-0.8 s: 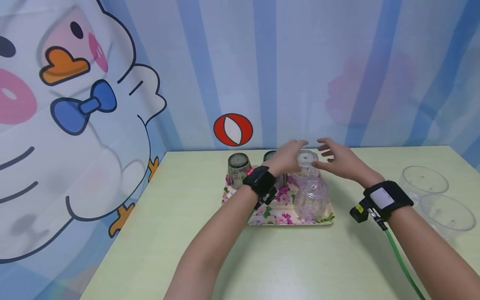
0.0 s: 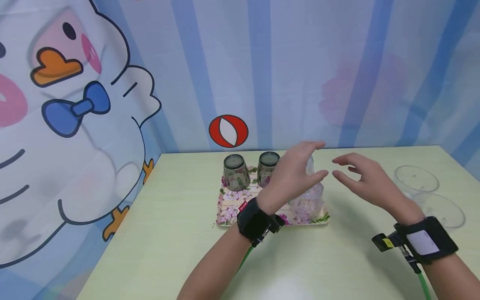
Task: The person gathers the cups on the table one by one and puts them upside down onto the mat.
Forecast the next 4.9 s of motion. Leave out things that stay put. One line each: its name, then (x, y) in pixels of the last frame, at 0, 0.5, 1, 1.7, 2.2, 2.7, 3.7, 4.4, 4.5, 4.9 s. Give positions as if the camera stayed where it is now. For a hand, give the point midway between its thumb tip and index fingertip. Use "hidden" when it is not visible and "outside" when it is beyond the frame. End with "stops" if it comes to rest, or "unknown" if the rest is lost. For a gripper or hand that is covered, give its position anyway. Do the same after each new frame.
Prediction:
left hand: (320, 157) (332, 170) (364, 177) (385, 192) (398, 201) (406, 203) (411, 207) stops
right hand: (326, 167) (367, 164) (390, 163) (423, 165) (428, 174) (429, 185) (426, 190) (418, 192) stops

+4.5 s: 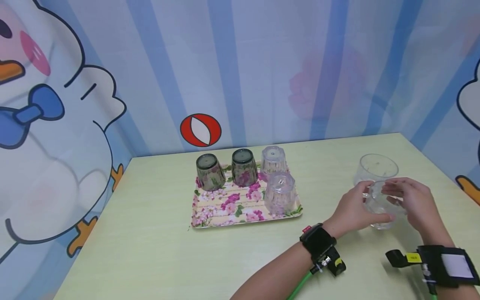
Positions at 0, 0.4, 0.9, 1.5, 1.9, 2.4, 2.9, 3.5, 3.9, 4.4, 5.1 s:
clear faceted plastic cup: (388, 204) (387, 203) (386, 200) (380, 187) (375, 180) (372, 178) (361, 174) (352, 172) (344, 171) (328, 172) (294, 172)
left hand: (372, 196) (371, 195) (371, 192) (362, 182) (360, 174) (359, 171) (348, 167) (341, 162) (334, 161) (321, 161) (297, 161)
right hand: (380, 179) (378, 177) (378, 173) (379, 163) (378, 163) (378, 160) (366, 155) (361, 149) (353, 148) (341, 148) (314, 146)

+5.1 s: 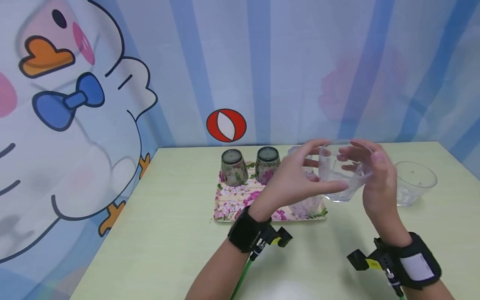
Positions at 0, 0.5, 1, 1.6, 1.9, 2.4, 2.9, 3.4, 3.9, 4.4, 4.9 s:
clear faceted plastic cup: (343, 172) (324, 171) (317, 167) (323, 168) (326, 166) (325, 165) (321, 161) (320, 159) (318, 159) (317, 157) (314, 158)
left hand: (330, 162) (311, 163) (304, 159) (308, 160) (310, 163) (319, 169) (312, 166) (309, 164) (305, 162) (302, 160) (299, 158)
right hand: (349, 148) (330, 148) (324, 143) (328, 145) (332, 144) (333, 144) (316, 148) (320, 147) (322, 145) stops

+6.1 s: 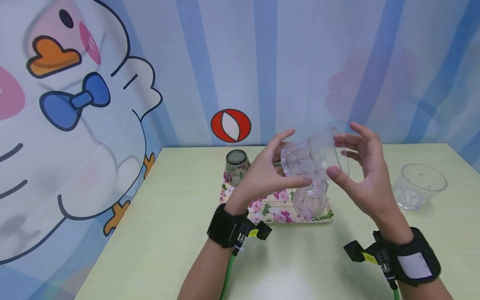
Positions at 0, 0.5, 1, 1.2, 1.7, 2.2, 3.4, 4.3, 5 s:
clear faceted plastic cup: (314, 157) (311, 157) (310, 157) (311, 157) (311, 156) (310, 156) (307, 156) (304, 157) (302, 159)
left hand: (296, 154) (293, 151) (289, 149) (289, 148) (286, 146) (284, 145) stops
right hand: (331, 146) (328, 147) (326, 149) (324, 150) (322, 151) (318, 153) (310, 159) (305, 164) (301, 167)

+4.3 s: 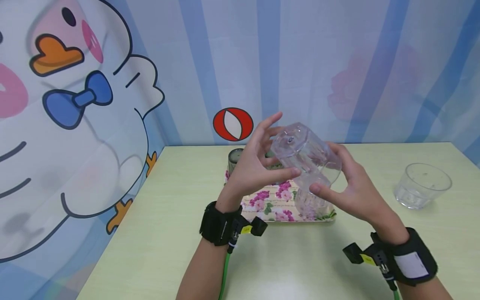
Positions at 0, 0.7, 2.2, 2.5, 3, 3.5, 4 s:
clear faceted plastic cup: (307, 157) (305, 158) (306, 163) (308, 164) (307, 165) stops
left hand: (284, 141) (285, 143) (295, 152) (297, 153) (297, 154) (297, 154) (295, 159)

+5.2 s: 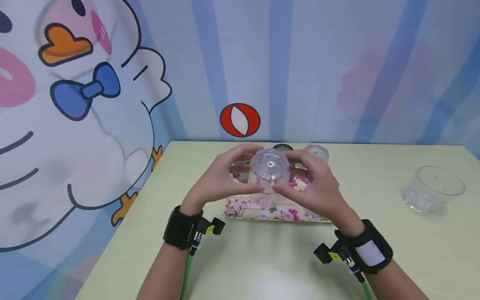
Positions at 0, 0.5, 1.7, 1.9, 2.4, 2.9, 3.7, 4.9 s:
clear faceted plastic cup: (269, 173) (250, 184) (240, 192) stops
left hand: (261, 167) (244, 175) (235, 183) stops
right hand: (273, 171) (254, 177) (244, 185) (244, 185) (245, 186) (245, 186) (245, 187) (251, 177)

